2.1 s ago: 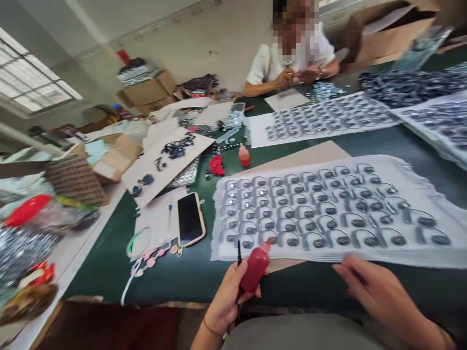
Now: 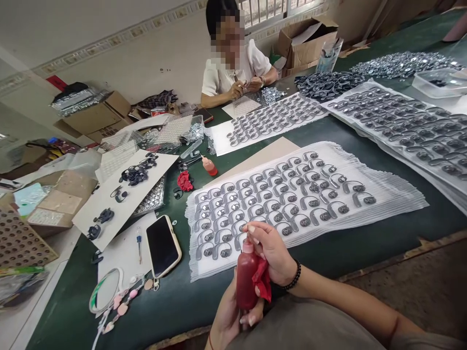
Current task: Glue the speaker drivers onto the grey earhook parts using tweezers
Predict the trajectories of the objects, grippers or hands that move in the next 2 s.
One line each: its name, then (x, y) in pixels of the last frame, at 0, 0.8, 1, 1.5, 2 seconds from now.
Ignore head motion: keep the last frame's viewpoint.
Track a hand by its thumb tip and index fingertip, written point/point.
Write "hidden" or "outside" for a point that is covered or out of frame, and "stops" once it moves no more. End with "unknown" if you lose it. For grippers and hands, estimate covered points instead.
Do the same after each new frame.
red glue squeeze bottle: (247, 279) (250, 284) (252, 280) (246, 273) (249, 269)
black tweezers: hidden (239, 276) (236, 273) (228, 278) (231, 279)
red wiping cloth: (262, 279) (281, 269) (275, 268) (293, 242) (277, 257)
left hand: (239, 267)/(260, 293) (239, 271)/(264, 294) (242, 277)/(259, 276) (240, 276)/(242, 260) (246, 275)/(244, 257)
right hand: (247, 228)/(243, 233) (253, 242)/(249, 235) (252, 241)/(255, 251) (292, 201)/(290, 206) (275, 211)/(274, 219)

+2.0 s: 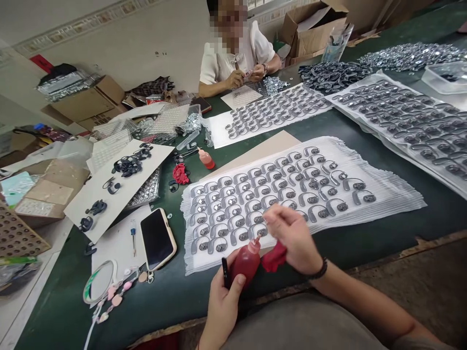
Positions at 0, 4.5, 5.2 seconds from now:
red glue squeeze bottle: (245, 264) (351, 147) (314, 157)
black tweezers: (226, 274) hidden (301, 205)
red wiping cloth: (274, 257) (431, 184) (431, 184)
left hand: (241, 271)/(240, 252) (258, 259)/(269, 250) (297, 196)/(301, 190)
right hand: (274, 208)/(273, 217) (355, 129)/(352, 147) (310, 155)/(302, 160)

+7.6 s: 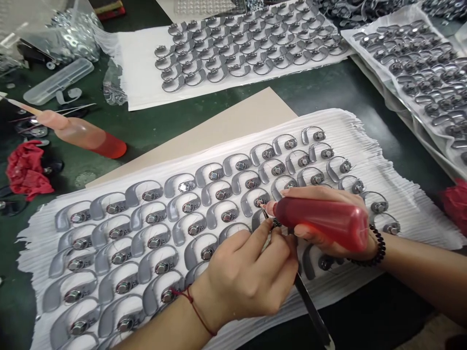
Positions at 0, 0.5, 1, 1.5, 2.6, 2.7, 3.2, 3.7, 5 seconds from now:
red glue squeeze bottle: (320, 220) (321, 219) (319, 220) (319, 220) (337, 217) (335, 216) (327, 216) (335, 215) (340, 222)
black tweezers: (298, 282) (298, 282) (298, 281) (297, 281) (297, 279) (297, 278) (296, 278) (264, 279) (205, 258)
left hand: (290, 256)/(294, 246) (288, 254)/(291, 247) (289, 252)/(291, 249) (287, 252)/(290, 248) (289, 247)/(292, 243) (289, 246)/(291, 243) (291, 247)/(291, 246) (266, 239)/(280, 232) (254, 217)/(271, 218)
right hand: (295, 230)/(288, 200) (293, 230)/(288, 197) (294, 229)/(287, 198) (292, 226)/(289, 198) (303, 232)/(297, 198) (302, 229)/(297, 197) (289, 229)/(292, 195) (294, 224)/(297, 199) (294, 228)/(301, 207)

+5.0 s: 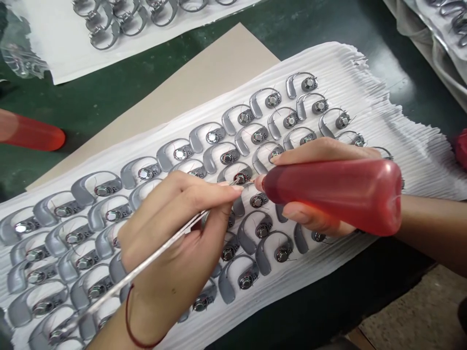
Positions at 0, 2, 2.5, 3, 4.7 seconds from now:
black tweezers: (139, 269) hidden hidden hidden (231, 223)

